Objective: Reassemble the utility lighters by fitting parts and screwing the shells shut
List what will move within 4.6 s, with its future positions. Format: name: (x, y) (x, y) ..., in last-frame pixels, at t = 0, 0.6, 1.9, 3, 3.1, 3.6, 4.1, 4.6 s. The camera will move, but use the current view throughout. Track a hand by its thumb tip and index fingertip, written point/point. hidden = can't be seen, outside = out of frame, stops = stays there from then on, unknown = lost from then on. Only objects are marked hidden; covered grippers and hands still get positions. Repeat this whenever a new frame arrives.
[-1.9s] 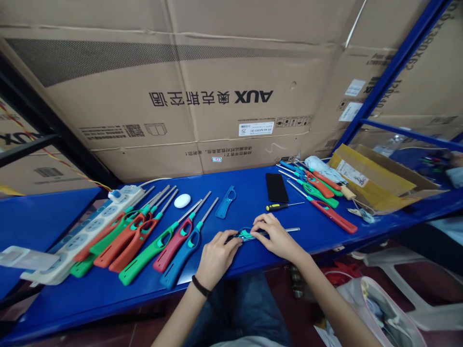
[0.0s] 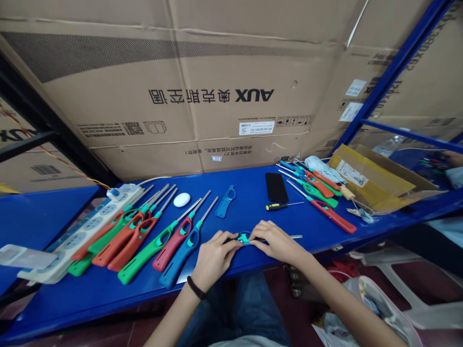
left hand: (239, 245)/(244, 245) (234, 248)/(243, 247) (234, 248)/(239, 249) (232, 250)/(237, 253) (231, 250)/(236, 253) (231, 251)/(237, 253) (230, 250)/(237, 250) (230, 248)/(236, 248)
right hand: (251, 241)/(249, 244) (245, 243)/(238, 243) (249, 242)/(248, 245) (245, 252)/(235, 244) (247, 250)/(236, 242) (248, 249)/(232, 241) (250, 246)/(232, 238) (253, 244)/(237, 240)

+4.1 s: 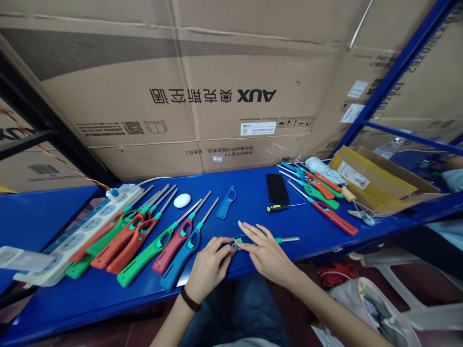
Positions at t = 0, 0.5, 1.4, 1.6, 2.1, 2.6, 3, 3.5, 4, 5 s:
blue utility lighter with metal nozzle: (242, 242) (241, 241) (245, 233) (244, 234) (245, 234) (241, 235) (240, 233) (240, 233) (240, 231) (244, 240)
blue lighter shell half: (226, 202) (226, 202) (226, 202) (228, 198) (240, 229) (235, 232) (235, 233) (234, 233) (234, 232) (238, 241)
left hand: (232, 251)/(238, 252) (231, 250)/(238, 250) (234, 224)/(235, 221) (227, 213)/(228, 208) (227, 223)/(227, 226) (223, 240)/(225, 230) (223, 242)/(226, 229) (225, 243)/(228, 230) (225, 241)/(228, 229) (230, 250)/(231, 240)
right hand: (252, 248)/(233, 240) (255, 246)/(238, 241) (273, 227)/(266, 219) (276, 228)/(268, 221) (263, 236)/(255, 224) (256, 236)/(249, 232) (255, 237)/(248, 235) (253, 234)/(249, 234) (254, 233)/(249, 231) (253, 241)/(251, 236)

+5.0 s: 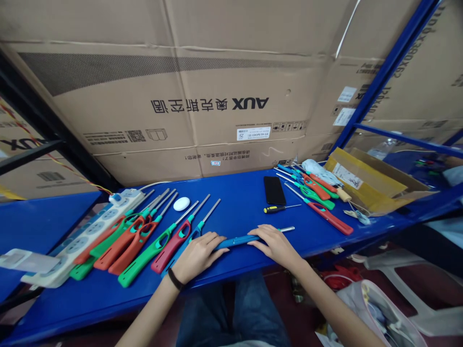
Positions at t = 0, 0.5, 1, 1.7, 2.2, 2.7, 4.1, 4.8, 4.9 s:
blue utility lighter with metal nozzle: (241, 241) (247, 246) (257, 264) (251, 243) (254, 243) (260, 249) (260, 251) (246, 259) (245, 262)
blue lighter shell half: (234, 241) (238, 249) (248, 278) (244, 255) (247, 255) (251, 261) (251, 259) (238, 286) (236, 288)
left hand: (227, 251)/(228, 241) (239, 256)/(237, 254) (259, 280)/(254, 291) (247, 264)/(249, 275) (250, 270)/(250, 281) (249, 277)/(246, 287) (250, 267)/(259, 253) (250, 248)/(259, 252) (250, 245)/(258, 255)
right hand: (250, 242)/(248, 237) (248, 235)/(252, 241) (246, 251)/(256, 266) (264, 206)/(258, 206) (262, 215)/(253, 216) (266, 229)/(258, 224) (256, 255)/(246, 246) (248, 241)/(240, 232) (255, 232)/(247, 219)

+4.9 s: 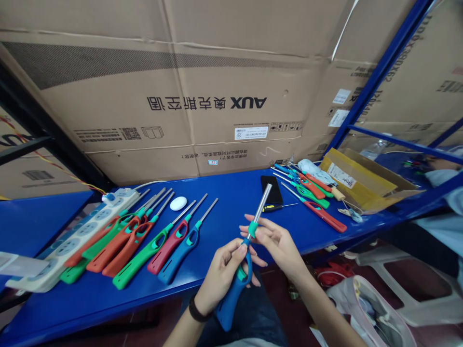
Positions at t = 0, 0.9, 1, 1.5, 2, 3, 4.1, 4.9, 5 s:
blue utility lighter with metal nozzle: (244, 260) (246, 264) (246, 263) (251, 253) (257, 247) (236, 240) (246, 233) (243, 228) (240, 233)
blue lighter shell half: (236, 286) (236, 288) (236, 288) (245, 264) (253, 256) (226, 252) (240, 237) (234, 223) (232, 228)
yellow and black screwdriver: (274, 207) (274, 207) (274, 207) (274, 207) (274, 207) (274, 207) (280, 203) (255, 224) (253, 228)
left hand: (249, 244)/(257, 253) (256, 246)/(251, 258) (256, 245)/(254, 258) (262, 244)/(255, 252) (259, 247)/(263, 261) (227, 223)/(243, 248) (231, 249)/(230, 234) (189, 248)/(181, 225) (184, 252)/(180, 232)
right hand: (254, 230)/(246, 218) (256, 232)/(246, 232) (257, 233)/(247, 233) (256, 233)/(247, 230) (265, 219)/(257, 219) (273, 223)/(266, 212) (274, 206)/(271, 196) (240, 240)/(248, 225) (239, 245)/(247, 230)

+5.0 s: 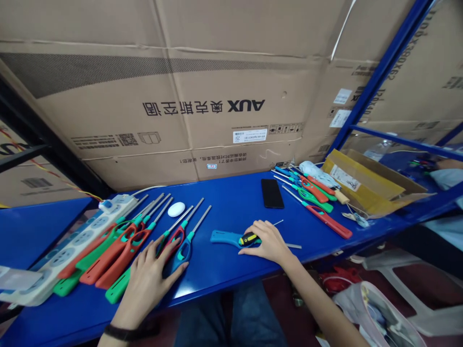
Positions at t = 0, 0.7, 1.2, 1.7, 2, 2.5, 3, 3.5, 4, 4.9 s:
blue lighter shell half: (229, 238) (217, 242) (217, 242) (217, 242) (217, 242) (217, 242) (221, 245) stops
yellow and black screwdriver: (253, 236) (297, 183) (289, 182) (288, 182) (269, 193) (231, 248) (253, 246) (255, 248) (255, 247) (255, 234)
left hand: (182, 261)/(178, 239) (185, 250)/(181, 234) (184, 251)/(181, 234) (184, 250)/(182, 234) (190, 247)/(190, 239) (218, 237)/(219, 234) (210, 236)/(209, 236) (205, 238)/(209, 239) (205, 235)/(207, 239) (208, 244)/(211, 237)
right hand: (239, 253)/(247, 237) (295, 185)/(291, 183) (286, 183)/(286, 182) (288, 185)/(290, 184) (270, 198)/(263, 195) (223, 236)/(220, 236) (248, 238)/(243, 237) (245, 240)/(242, 237) (246, 240)/(242, 237) (245, 232)/(247, 227)

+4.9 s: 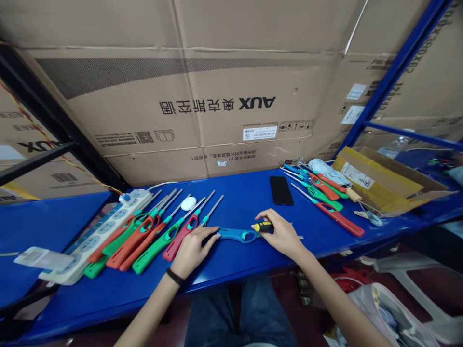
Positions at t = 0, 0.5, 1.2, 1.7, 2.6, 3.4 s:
blue utility lighter with metal nozzle: (245, 235) (245, 237) (250, 245) stops
blue lighter shell half: (236, 235) (237, 237) (243, 244) (244, 244) (237, 246) (236, 246)
yellow and black screwdriver: (266, 227) (258, 209) (250, 213) (250, 213) (238, 216) (238, 215)
left hand: (219, 236)/(222, 230) (228, 247)/(225, 232) (241, 253)/(241, 236) (239, 251)/(240, 242) (239, 251)/(237, 236) (239, 251)/(238, 237)
right hand: (255, 226)/(257, 221) (252, 210)/(246, 204) (254, 206)/(239, 198) (256, 205)/(242, 198) (241, 208)/(229, 205) (241, 208)/(229, 206)

